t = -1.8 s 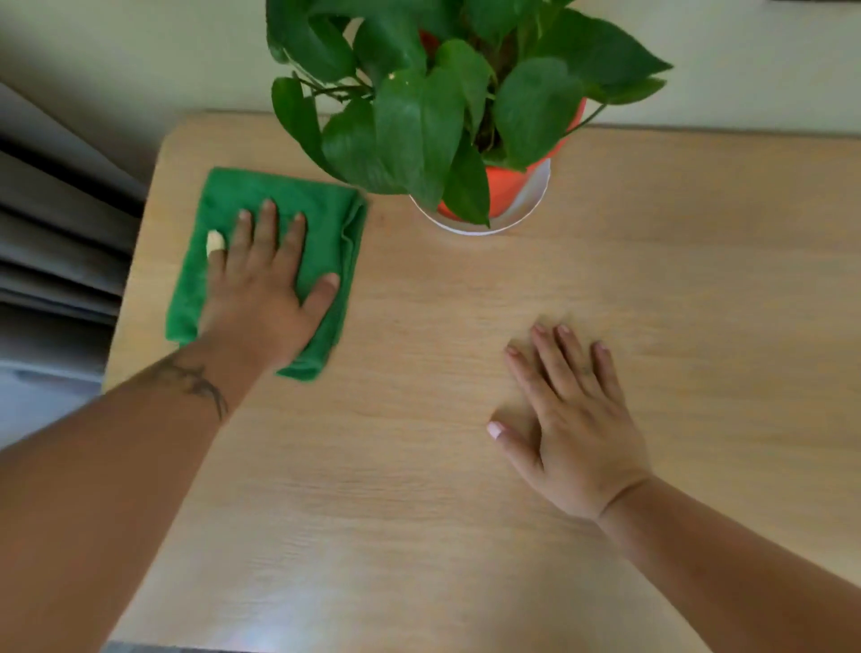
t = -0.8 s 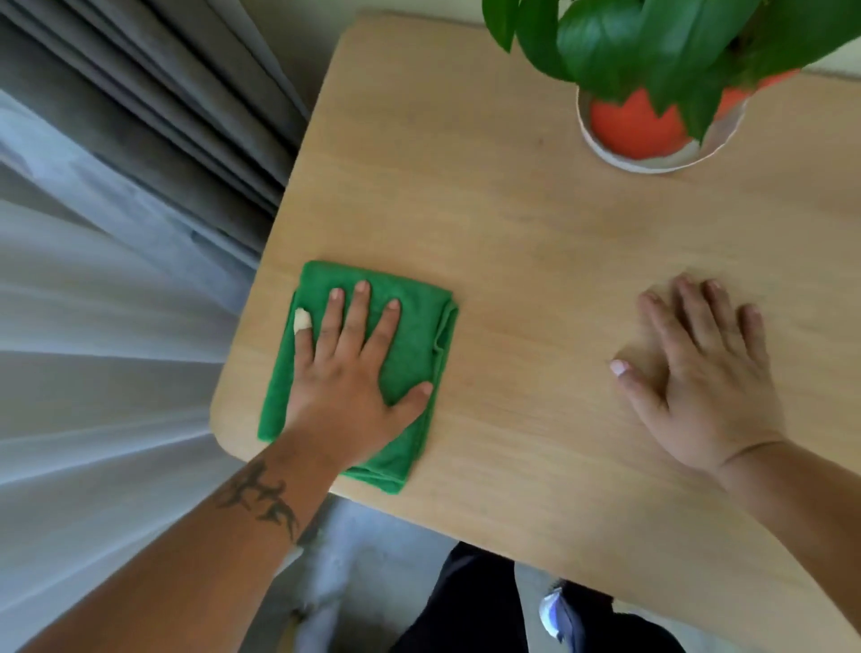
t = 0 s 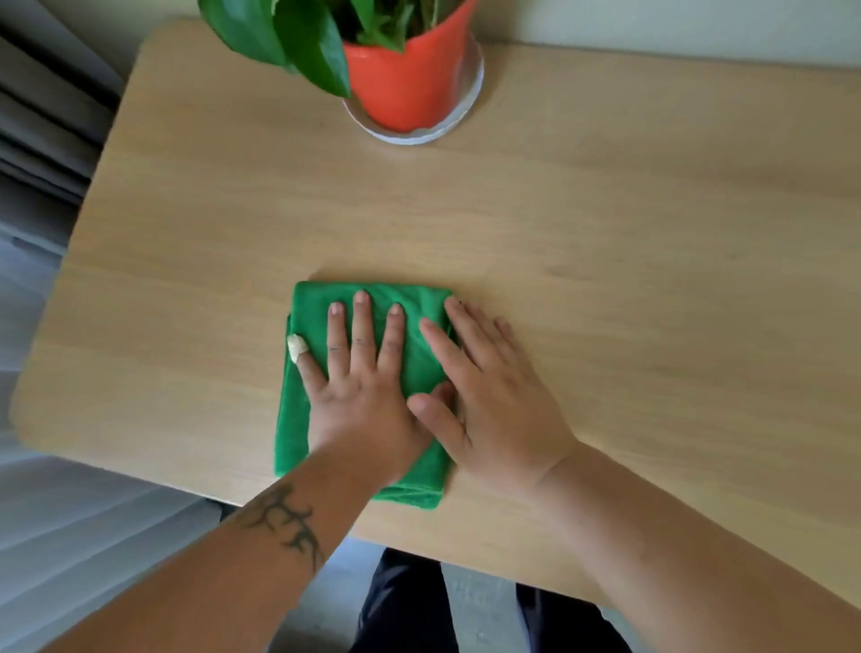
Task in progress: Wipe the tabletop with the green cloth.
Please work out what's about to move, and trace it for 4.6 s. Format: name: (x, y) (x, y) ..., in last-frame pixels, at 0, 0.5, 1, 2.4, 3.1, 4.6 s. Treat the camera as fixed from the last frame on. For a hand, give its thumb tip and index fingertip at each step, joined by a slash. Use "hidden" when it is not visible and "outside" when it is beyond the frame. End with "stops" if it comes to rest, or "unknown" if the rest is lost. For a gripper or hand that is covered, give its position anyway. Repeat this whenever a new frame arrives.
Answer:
green cloth: (366, 390) (632, 302) (634, 185) outside outside outside
left hand: (440, 383)/(385, 305) (646, 233)/(605, 192) (489, 278)/(462, 224) (748, 327)/(713, 246) (744, 326)/(707, 246) outside
right hand: (415, 391)/(429, 321) (669, 343)/(667, 261) (547, 181)/(605, 114) outside outside outside

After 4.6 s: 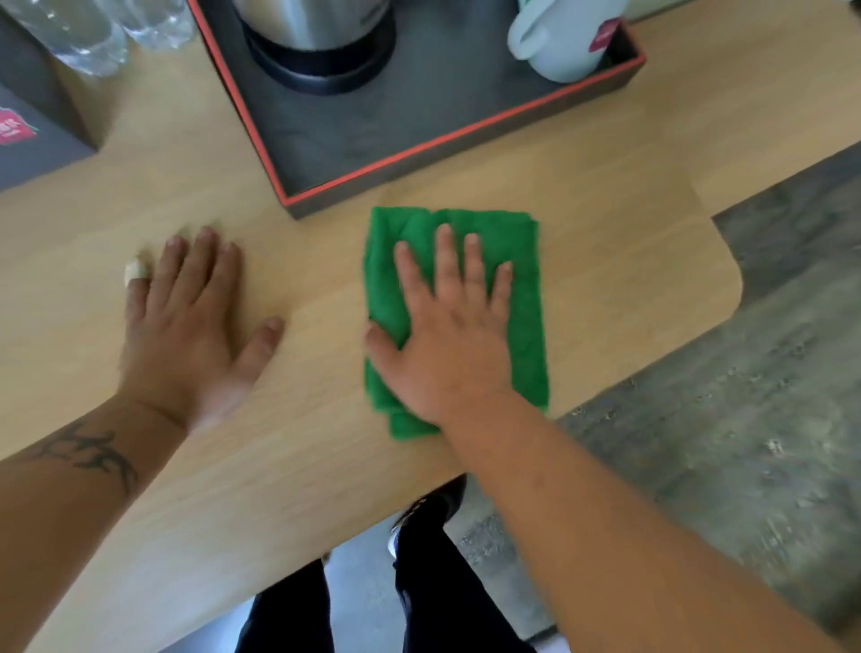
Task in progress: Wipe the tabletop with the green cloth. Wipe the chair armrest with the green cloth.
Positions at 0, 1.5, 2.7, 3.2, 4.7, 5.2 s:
green cloth: (456, 316) (600, 263) outside hidden outside outside
left hand: (272, 319)/(225, 249) (298, 337)/(278, 294) unknown
right hand: (368, 328)/(403, 246) (521, 255)/(566, 189) outside unknown

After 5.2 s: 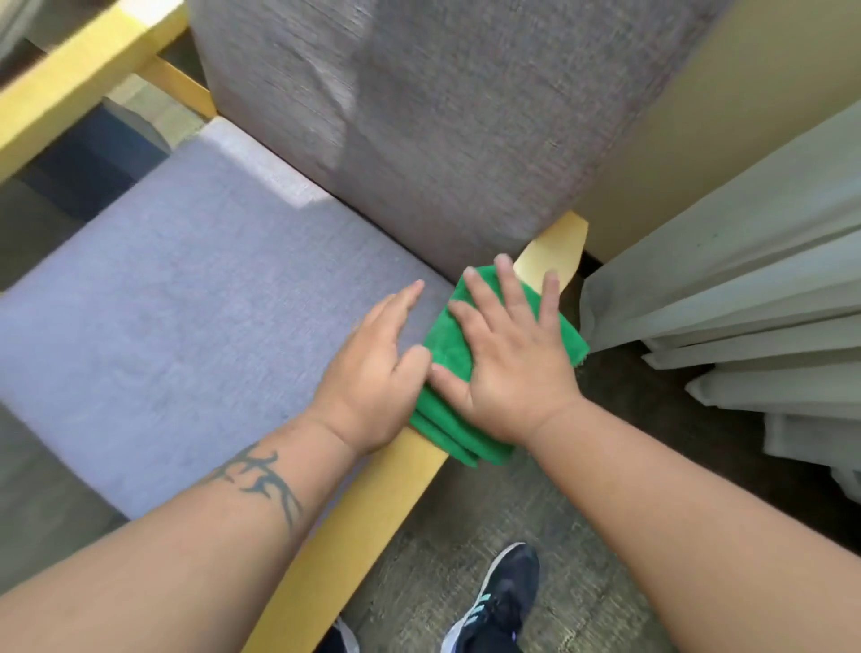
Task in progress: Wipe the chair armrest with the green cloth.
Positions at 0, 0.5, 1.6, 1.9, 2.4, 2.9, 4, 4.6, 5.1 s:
green cloth: (491, 364) (354, 577) (337, 549) (371, 502) (512, 312) (394, 467) (200, 71) (95, 40) outside
left hand: (425, 347)/(418, 287) (386, 489)/(383, 446) (281, 483)/(297, 439) (309, 517)/(312, 462) (326, 552)/(319, 501) (324, 562)/(293, 494) (163, 362)/(123, 274) (156, 363)/(131, 279) (155, 345)/(137, 287)
right hand: (427, 356)/(459, 308) outside/(250, 580) (267, 632)/(278, 556) (331, 595)/(314, 520) (453, 344)/(474, 309) (334, 540)/(347, 484) (186, 40)/(205, 57) (54, 80)/(67, 35) outside

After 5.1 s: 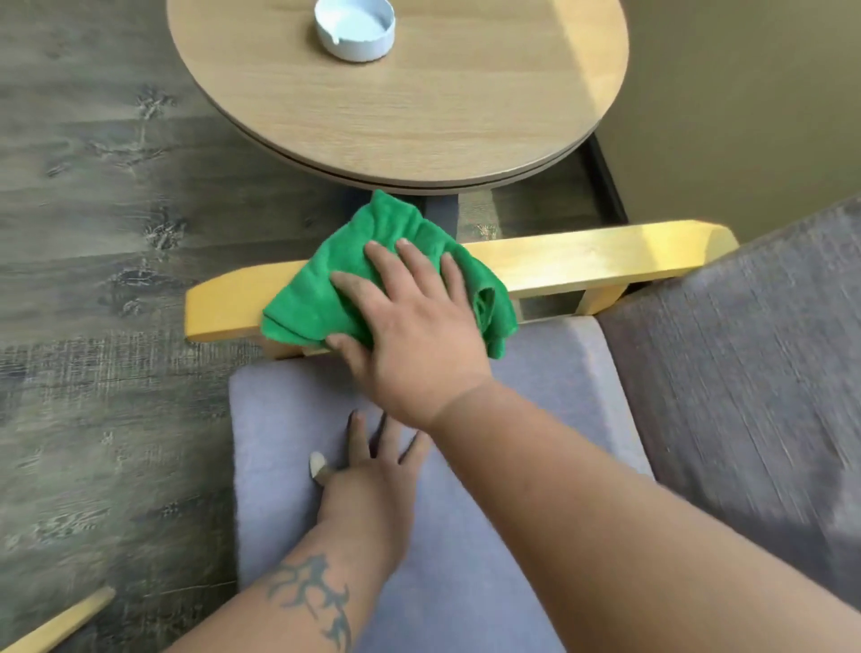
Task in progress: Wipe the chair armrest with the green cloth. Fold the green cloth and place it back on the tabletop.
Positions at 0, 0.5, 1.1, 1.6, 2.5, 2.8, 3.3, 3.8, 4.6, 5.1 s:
green cloth: (390, 285) (388, 292) (544, 280) (360, 296) (561, 371) (602, 601) hidden hidden hidden hidden
left hand: (392, 514)/(414, 429) (391, 519)/(418, 424) (386, 547)/(420, 423) (391, 516)/(399, 424) (401, 547)/(404, 439) (480, 561)/(458, 498) unknown
right hand: (333, 335)/(345, 275) (290, 353)/(353, 273) (497, 323)/(500, 235) (315, 326)/(266, 255) (579, 372)/(574, 288) (627, 596)/(560, 514) unknown

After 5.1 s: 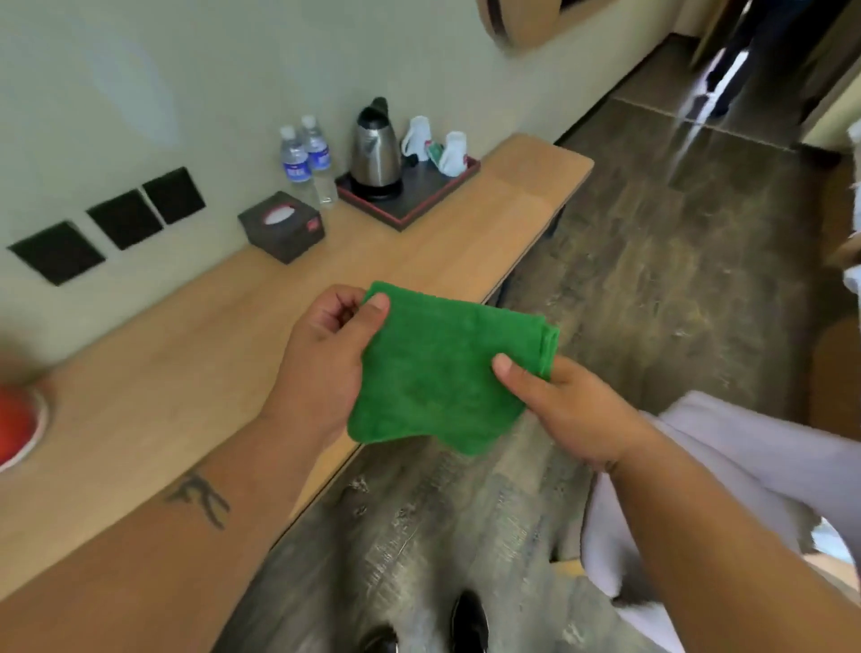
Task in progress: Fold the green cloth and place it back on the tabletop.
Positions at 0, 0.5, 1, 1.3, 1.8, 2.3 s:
green cloth: (448, 368) (259, 425) (11, 542) outside outside outside
left hand: (385, 300)/(379, 318) (152, 403)/(159, 401) outside outside outside outside
right hand: (498, 365)/(475, 356) (267, 373)/(243, 376) (11, 468)/(6, 461) outside outside outside

